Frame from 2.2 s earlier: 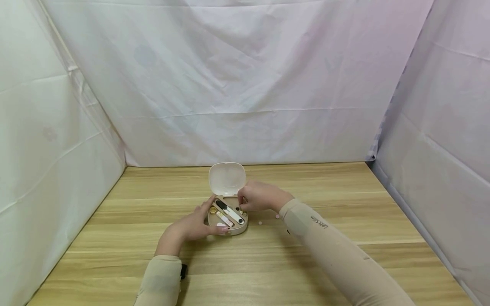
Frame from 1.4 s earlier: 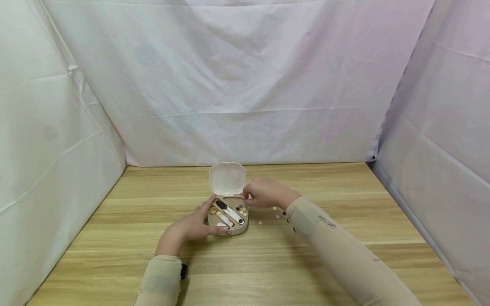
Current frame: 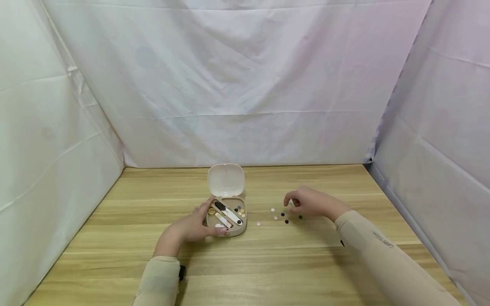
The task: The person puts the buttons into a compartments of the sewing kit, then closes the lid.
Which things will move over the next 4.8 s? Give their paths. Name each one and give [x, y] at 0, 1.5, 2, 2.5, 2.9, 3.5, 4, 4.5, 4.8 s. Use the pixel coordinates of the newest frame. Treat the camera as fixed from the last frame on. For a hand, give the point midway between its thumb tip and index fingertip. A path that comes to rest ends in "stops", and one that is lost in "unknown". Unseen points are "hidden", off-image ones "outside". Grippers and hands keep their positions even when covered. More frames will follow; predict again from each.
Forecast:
dark green button: [300, 217] [300, 218] [300, 218] [299, 219] [298, 219] [284, 211] [258, 204] [242, 204] [241, 206]
right hand: [289, 210] [303, 220] [302, 223] [301, 224] [301, 223] [287, 215] [260, 206] [244, 206] [243, 208]

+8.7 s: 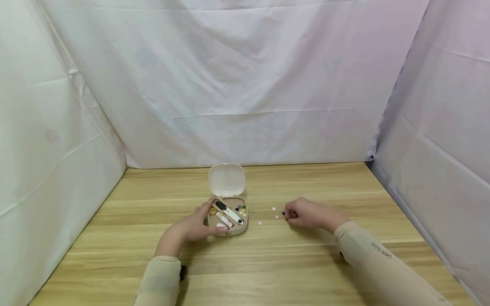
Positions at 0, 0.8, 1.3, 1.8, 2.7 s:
black button: [287, 219] [288, 220] [281, 218] [256, 205] [242, 202]
right hand: [291, 222] [291, 225] [284, 223] [258, 207] [244, 204]

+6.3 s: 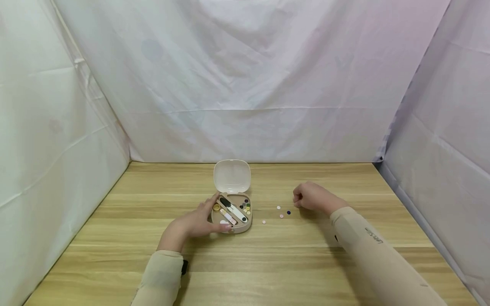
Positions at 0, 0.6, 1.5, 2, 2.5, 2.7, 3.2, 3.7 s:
right hand: [300, 205] [299, 205] [300, 202] [315, 196] [324, 201] [323, 201] [322, 203] [317, 198]

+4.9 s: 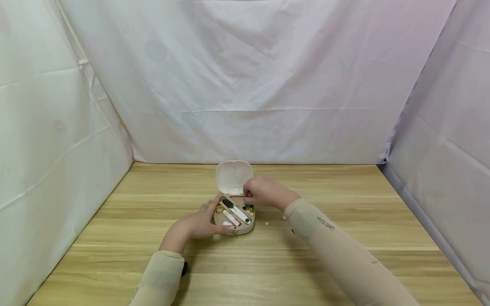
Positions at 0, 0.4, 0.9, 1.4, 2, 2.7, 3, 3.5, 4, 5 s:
navy blue button: hidden hidden [291, 214] [291, 214] [291, 213] [291, 213] [291, 214] [291, 213] [285, 208] [258, 199]
right hand: [247, 201] [245, 202] [256, 197] [284, 208] [294, 216] [295, 216] [292, 216] [293, 216] [289, 211] [262, 202]

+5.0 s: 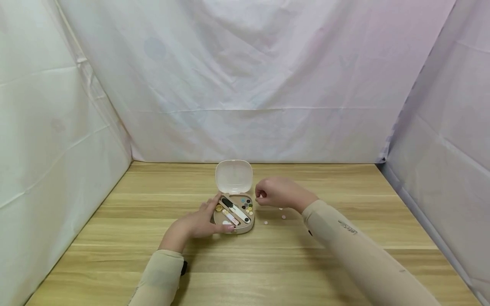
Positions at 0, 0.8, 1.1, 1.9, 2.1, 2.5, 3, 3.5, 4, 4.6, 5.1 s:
navy blue button: [257, 198] [242, 202] stops
pink button: [283, 217] [283, 217] [283, 217] [283, 217] [283, 217] [283, 217] [283, 217] [283, 218] [283, 217] [266, 219] [266, 218]
right hand: [261, 201] [243, 204] [242, 204] [263, 200] [271, 204] [283, 214] [286, 219] [286, 220] [286, 220] [285, 219] [267, 221]

